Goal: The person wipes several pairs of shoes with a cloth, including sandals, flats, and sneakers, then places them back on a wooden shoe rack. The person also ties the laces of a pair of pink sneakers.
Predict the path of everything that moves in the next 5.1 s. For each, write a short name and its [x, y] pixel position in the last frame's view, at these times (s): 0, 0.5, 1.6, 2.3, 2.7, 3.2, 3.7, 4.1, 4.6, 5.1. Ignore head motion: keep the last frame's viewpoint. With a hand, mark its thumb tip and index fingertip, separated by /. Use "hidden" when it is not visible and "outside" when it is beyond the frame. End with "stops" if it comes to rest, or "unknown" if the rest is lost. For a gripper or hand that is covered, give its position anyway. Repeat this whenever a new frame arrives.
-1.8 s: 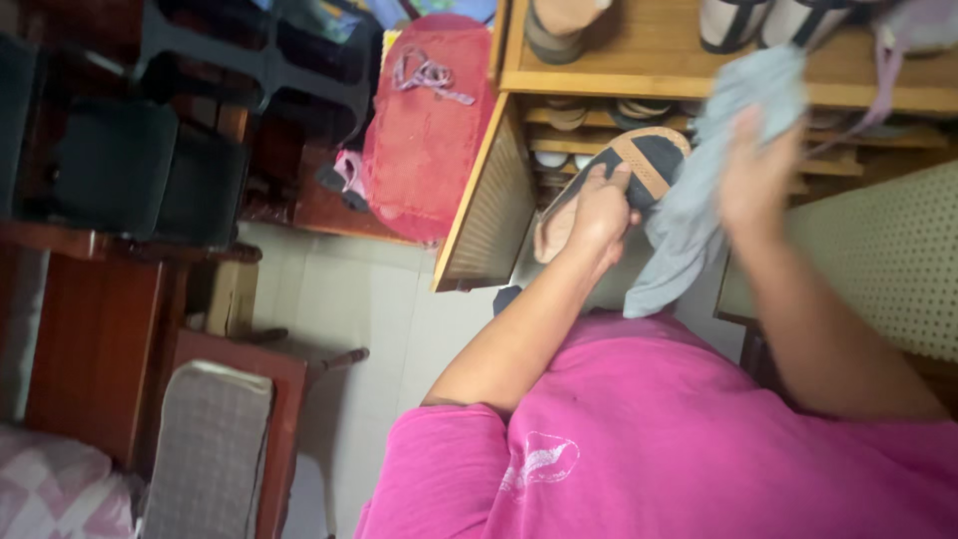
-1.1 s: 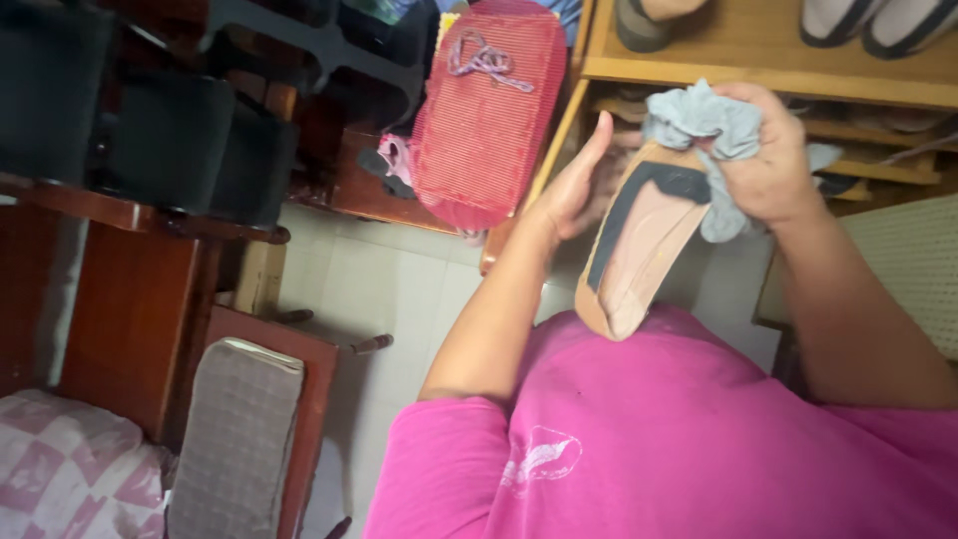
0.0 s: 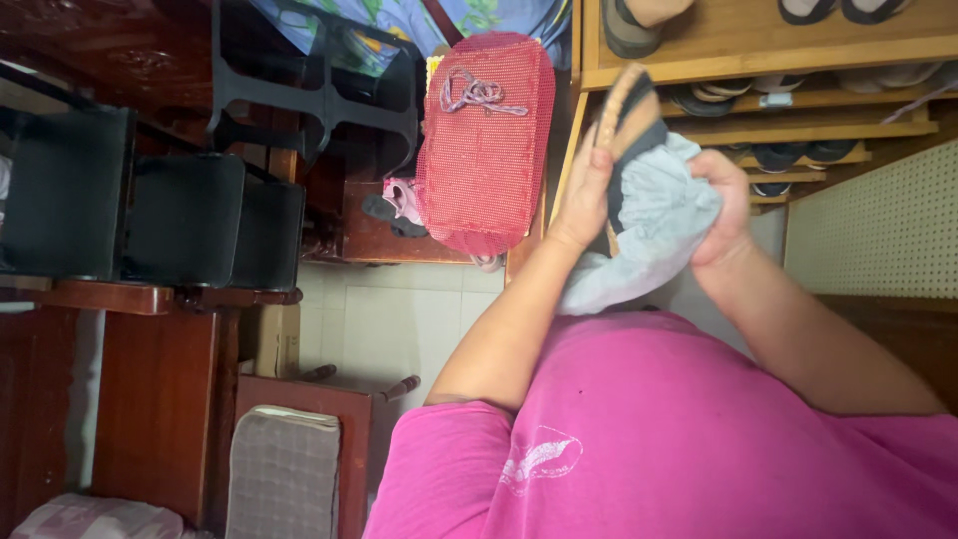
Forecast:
light blue-grey cloth: [656, 222] [656, 226] [764, 135] [671, 267] [658, 197] [671, 220] [660, 227] [700, 180] [696, 94] [741, 225]
black and tan flat shoe: [632, 135] [646, 139] [616, 131] [708, 112] [666, 111] [692, 114] [661, 106] [692, 144] [706, 133] outside
left hand: [597, 146]/[615, 105] [592, 139]/[644, 128] [533, 95]/[577, 78] [643, 107]/[646, 78] [608, 127]/[613, 106] [606, 132]/[646, 108] [573, 104]/[596, 74] [620, 115]/[639, 100] [604, 108]/[620, 82] outside
right hand: [687, 157]/[642, 137] [653, 185]/[630, 143] [741, 146]/[737, 95] [652, 247]/[622, 230] [682, 163]/[651, 146] [702, 162]/[650, 134] [683, 197]/[650, 159] [668, 125]/[671, 91] [691, 116]/[693, 79] [740, 144]/[735, 92]

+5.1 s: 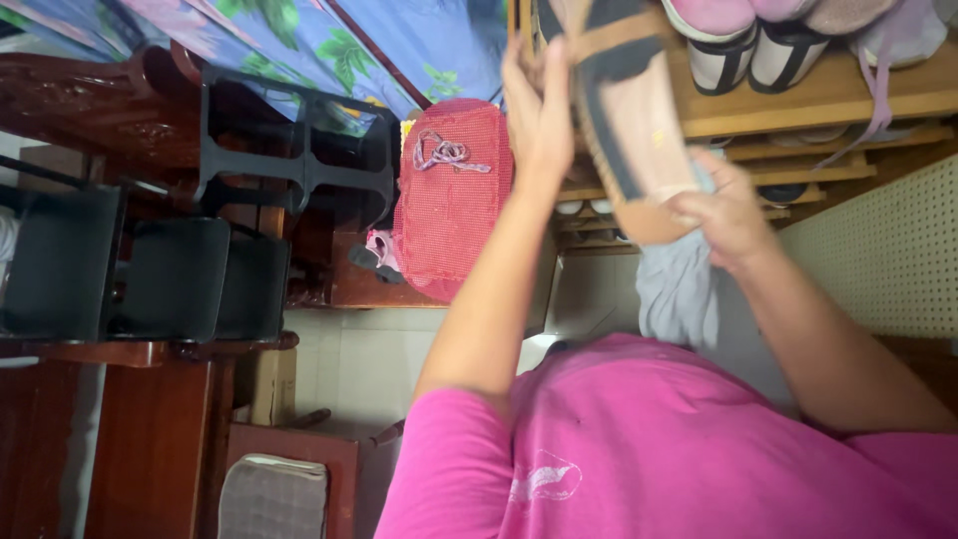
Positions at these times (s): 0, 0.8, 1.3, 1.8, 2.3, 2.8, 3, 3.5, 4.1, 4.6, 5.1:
light blue-grey cloth: [677, 277] [681, 174] [618, 182] [634, 209] [651, 214] [619, 278] [622, 286] [655, 244] [583, 192] [689, 182] [642, 219]
black and tan flat shoe: [632, 120] [636, 71] stops
black and tan flat shoe: [557, 21] [525, 78] [608, 115] [608, 121] [593, 170] [596, 197] [603, 200] [576, 214] [618, 283] [565, 181] [555, 168]
left hand: [558, 54]/[517, 37] [507, 102]/[524, 89] [580, 179]/[573, 145] [599, 219]/[568, 165] [607, 228]/[563, 133] [565, 168]/[621, 145] [553, 155]/[623, 155] [506, 144]/[562, 143] [564, 158]/[605, 152] [464, 115]/[528, 108] [464, 119]/[510, 123]
right hand: [668, 203]/[661, 156] [660, 40]/[686, 3] [636, 118]/[636, 111] [616, 151]/[612, 134] [641, 155]/[612, 155] [643, 226]/[597, 181] [622, 259]/[590, 204] [644, 213]/[639, 172] [593, 213]/[589, 180] [652, 200]/[653, 171] [618, 224]/[619, 175]

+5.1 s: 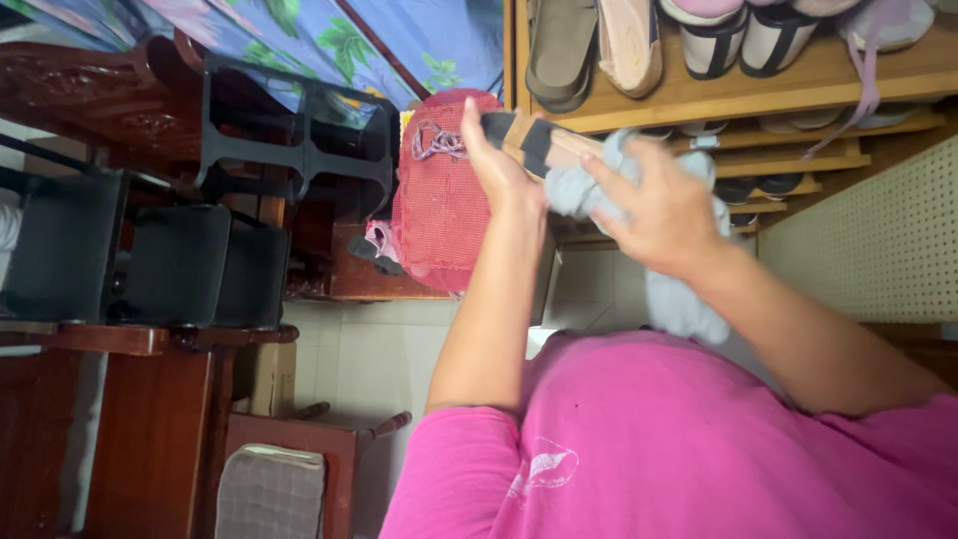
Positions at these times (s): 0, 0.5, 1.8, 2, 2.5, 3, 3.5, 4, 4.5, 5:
light blue-grey cloth: [636, 202] [660, 206] [695, 158] [703, 154] [747, 142] [689, 124] [658, 267] [674, 185] [697, 70] [597, 219]
black and tan flat shoe: [630, 45] [630, 45] [630, 45] [630, 45] outside [630, 29] [460, 204] [434, 204] [416, 185] [398, 193]
black and tan flat shoe: [551, 153] [567, 177] outside outside outside [599, 73] [440, 220] [419, 219] [398, 198] [374, 197]
left hand: [462, 103]/[507, 109] [482, 109]/[531, 105] outside outside outside [640, 59]/[593, 49] [458, 216]/[483, 187] [432, 208]/[457, 187] [411, 178]/[425, 172] [401, 197]/[355, 173]
right hand: [612, 207]/[613, 158] [636, 218]/[636, 174] [725, 39]/[745, 24] [718, 66]/[745, 43] [774, 92]/[792, 41] [649, 157]/[655, 96] [611, 248]/[569, 180] [565, 187]/[535, 131] [526, 167]/[489, 133] [571, 183]/[536, 177]

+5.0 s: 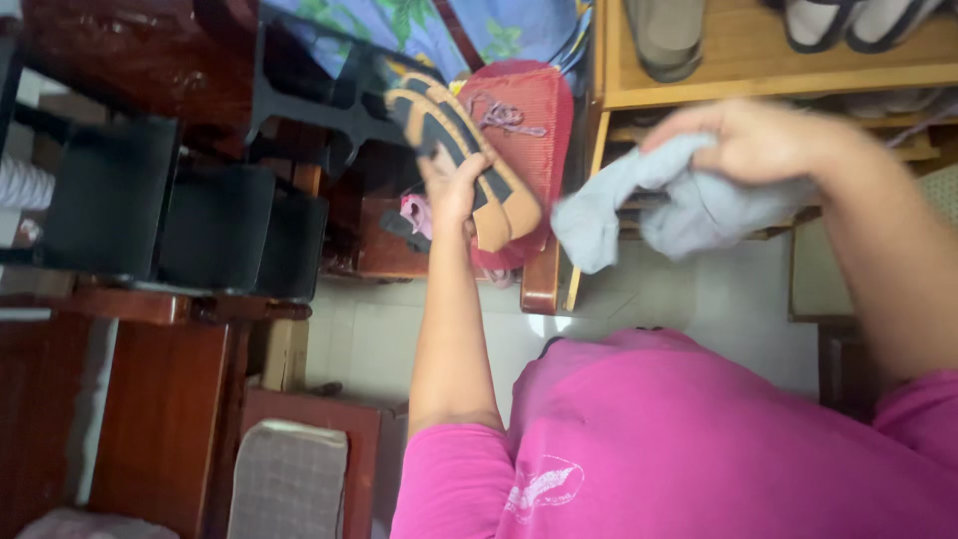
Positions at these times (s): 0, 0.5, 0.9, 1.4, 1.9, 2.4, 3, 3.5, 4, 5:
light blue-grey cloth: [681, 198] [715, 67] [742, 12] [742, 12] [742, 12] [742, 12] [742, 12] [742, 12] [742, 12] hidden
black and tan flat shoe: [491, 157] [594, 119] [731, 71] [844, 148] [840, 152] [780, 249] [897, 163] [885, 156] [912, 154] hidden
black and tan flat shoe: [454, 162] [544, 122] [685, 100] [809, 159] [807, 159] [822, 229] [936, 153] [921, 142] [934, 142] hidden
left hand: [486, 163]/[432, 135] [591, 126]/[510, 81] [701, 131]/[646, 65] [811, 143]/[801, 125] [831, 154]/[791, 130] [826, 234]/[767, 192] [722, 214]/[675, 187] [706, 225]/[664, 206] [696, 234]/[657, 218] [743, 111]/[721, 79]
right hand: [697, 154]/[654, 146] [655, 105]/outside [705, 258]/[763, 134] [838, 251]/[816, 212] [826, 245]/[784, 223] [831, 291]/[805, 279] [928, 160]/[909, 159] [934, 129]/[908, 136] outside/[934, 129] unknown

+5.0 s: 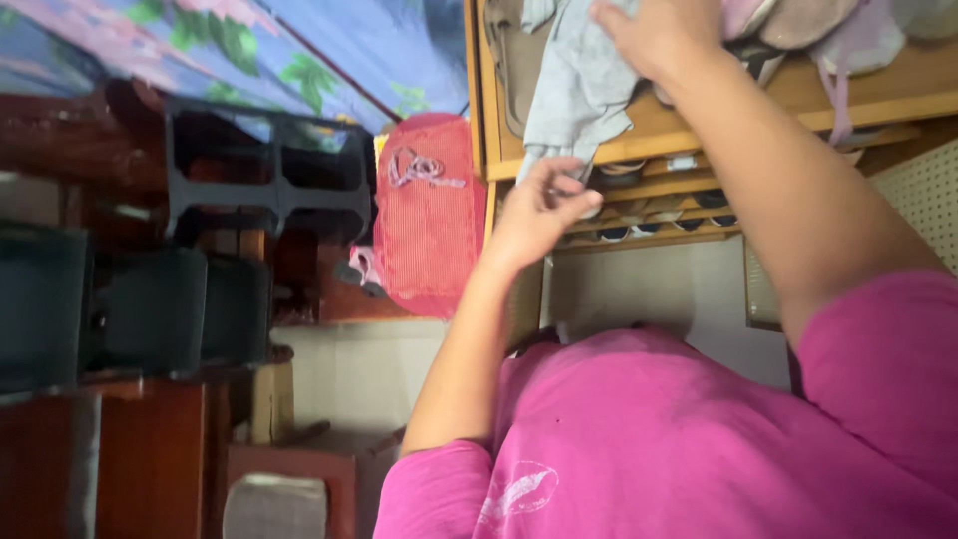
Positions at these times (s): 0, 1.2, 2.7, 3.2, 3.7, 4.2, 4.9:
light blue-grey cloth: hidden [845, 106] [542, 302] [521, 353] [478, 410] [578, 328] [623, 369]
brown slide sandal: [512, 63] [502, 38] [465, 272] [454, 306] [435, 355] [509, 371] [582, 398]
left hand: [591, 204]/[574, 170] [503, 95]/[479, 56] [439, 304]/[438, 260] [450, 380]/[419, 295] [429, 351]/[412, 321] [511, 353]/[492, 321] [589, 423]/[592, 353]

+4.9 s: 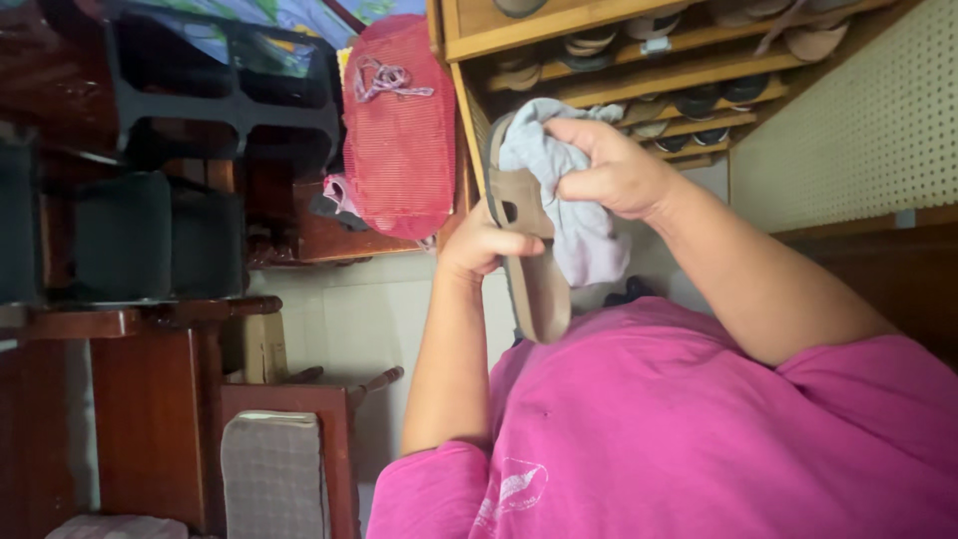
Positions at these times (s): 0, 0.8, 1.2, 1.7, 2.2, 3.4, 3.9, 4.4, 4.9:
light blue-grey cloth: [566, 187] [621, 158] [552, 254] [573, 197] [565, 208] [546, 100] [595, 132] [609, 121] [581, 248]
brown slide sandal: [527, 225] [514, 186] [507, 180] [511, 171] [502, 160] [531, 197] [528, 186] [517, 170] [482, 156]
left hand: [532, 247]/[540, 183] [456, 146]/[512, 134] [456, 148]/[496, 131] [450, 138]/[494, 118] [443, 131]/[489, 110] [494, 149]/[537, 150] [504, 148]/[530, 134] [444, 135]/[513, 110] [417, 133]/[473, 98]
right hand: [563, 185]/[527, 148] [613, 148]/[608, 98] [546, 221]/[523, 188] [493, 196]/[484, 152] [468, 189]/[462, 145] [551, 161]/[533, 132] [593, 128]/[591, 99] [622, 25]/outside [543, 231]/[511, 174]

